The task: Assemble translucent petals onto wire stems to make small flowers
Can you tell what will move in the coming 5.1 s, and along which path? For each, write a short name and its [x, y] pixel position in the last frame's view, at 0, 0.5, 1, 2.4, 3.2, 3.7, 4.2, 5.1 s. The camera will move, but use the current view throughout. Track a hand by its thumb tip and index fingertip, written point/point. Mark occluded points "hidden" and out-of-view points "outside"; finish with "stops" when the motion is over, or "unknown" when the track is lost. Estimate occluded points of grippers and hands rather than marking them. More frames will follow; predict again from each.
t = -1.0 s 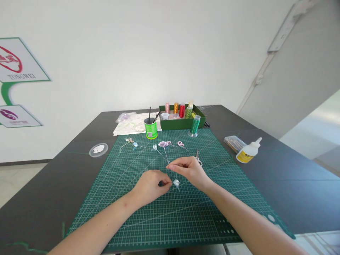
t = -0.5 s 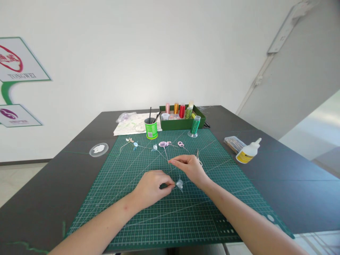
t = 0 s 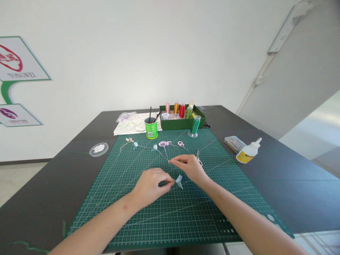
light blue petal flower on wire stem: [179, 181] [177, 178] [169, 163] [160, 155] [149, 149] [153, 150] [153, 150] [155, 151]
left hand: [171, 182]/[172, 186] [171, 179]/[174, 181] [164, 168]/[164, 170] [161, 159]/[159, 163] [152, 152]/[150, 154] [155, 154]/[153, 156] [155, 154]/[154, 157] [157, 155]/[155, 159]
right hand: [171, 161]/[169, 164] [170, 161]/[170, 166] [169, 165]/[169, 170] [166, 167]/[159, 166] [208, 145]/[209, 151] [200, 152]/[199, 153] [215, 143]/[211, 136] [200, 150]/[198, 152]

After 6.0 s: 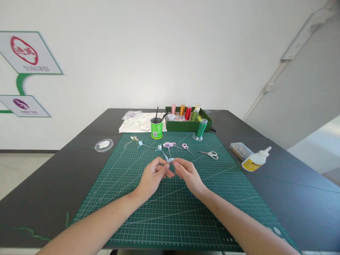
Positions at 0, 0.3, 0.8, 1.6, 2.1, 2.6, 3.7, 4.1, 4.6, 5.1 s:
light blue petal flower on wire stem: [170, 161] [172, 161] [174, 161] [173, 162] [174, 161] [169, 158] [180, 180] [181, 182] [182, 179] [170, 160]
left hand: [171, 164]/[169, 167] [172, 165]/[170, 169] [174, 168]/[172, 170] [173, 163]/[173, 169] [173, 167]/[172, 173] [168, 163]/[167, 167] [175, 182]/[176, 185] [176, 183]/[177, 188] [177, 183]/[176, 185] [169, 167]/[167, 170]
right hand: [172, 162]/[172, 170] [170, 164]/[170, 167] [172, 163]/[174, 167] [170, 166]/[173, 169] [171, 165]/[174, 169] [171, 167]/[170, 171] [176, 162]/[173, 164] [177, 163]/[173, 164] [175, 163]/[172, 165] [173, 168]/[173, 173]

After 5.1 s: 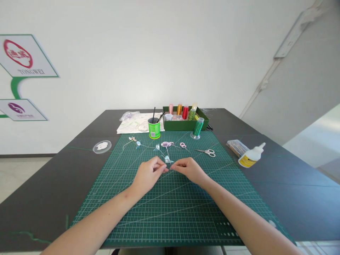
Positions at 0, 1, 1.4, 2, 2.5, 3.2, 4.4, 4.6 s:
light blue petal flower on wire stem: [168, 159] [162, 155] [166, 159] [170, 160] [173, 158] [172, 160] [170, 164] [175, 174]
left hand: [166, 166]/[165, 169] [165, 160]/[162, 163] [168, 163]/[165, 166] [170, 165]/[167, 170] [170, 165]/[169, 169] [171, 168]/[171, 170] [168, 171]/[165, 174] [169, 177]/[167, 181]
right hand: [171, 167]/[171, 172] [183, 152]/[184, 151] [172, 167]/[167, 164] [167, 164]/[167, 168] [170, 161]/[171, 165] [169, 165]/[171, 169] [171, 169]/[170, 174] [171, 168]/[168, 172]

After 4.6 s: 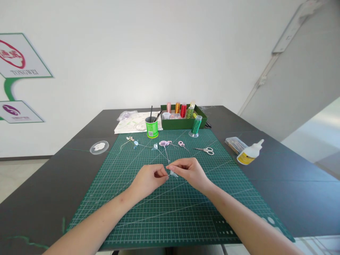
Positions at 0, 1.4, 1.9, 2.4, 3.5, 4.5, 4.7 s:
light blue petal flower on wire stem: [173, 174] [164, 159] [163, 161] [162, 157] [166, 160] stops
left hand: [168, 177]/[165, 181] [163, 166]/[161, 168] [164, 166]/[163, 168] [163, 162]/[162, 164] [166, 166]/[165, 168] [170, 167]/[169, 170] [168, 164]/[171, 164]
right hand: [169, 167]/[166, 171] [169, 165]/[168, 170] [168, 167]/[166, 171] [181, 155]/[180, 150] [166, 164]/[166, 167] [167, 162]/[169, 166] [167, 163]/[169, 167]

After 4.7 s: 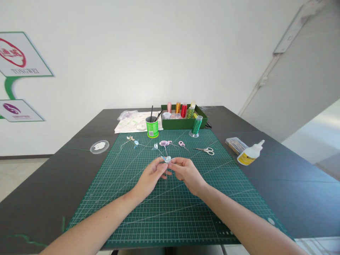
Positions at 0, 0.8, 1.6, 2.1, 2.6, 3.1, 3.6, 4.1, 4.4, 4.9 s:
right hand: [167, 163]/[169, 167] [167, 162]/[170, 167] [181, 153]/[174, 153] [164, 165]/[166, 170] [167, 163]/[167, 164] [166, 163]/[167, 164] [167, 163]/[168, 165] [167, 162]/[167, 164] stops

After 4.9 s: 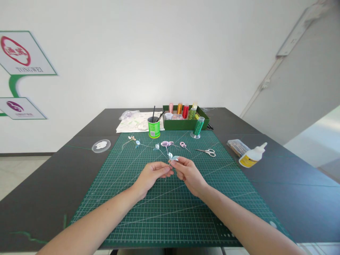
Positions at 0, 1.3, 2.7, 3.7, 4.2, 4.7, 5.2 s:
light blue petal flower on wire stem: [173, 157] [190, 144] [181, 150] stops
left hand: [171, 167]/[173, 169] [173, 173]/[174, 177] [170, 174]/[175, 173] [172, 174]/[175, 176] [174, 176]/[176, 175] stops
right hand: [171, 161]/[171, 164] [188, 148]/[188, 150] [180, 153]/[182, 157] [180, 155]/[181, 157] [182, 153]/[183, 157] stops

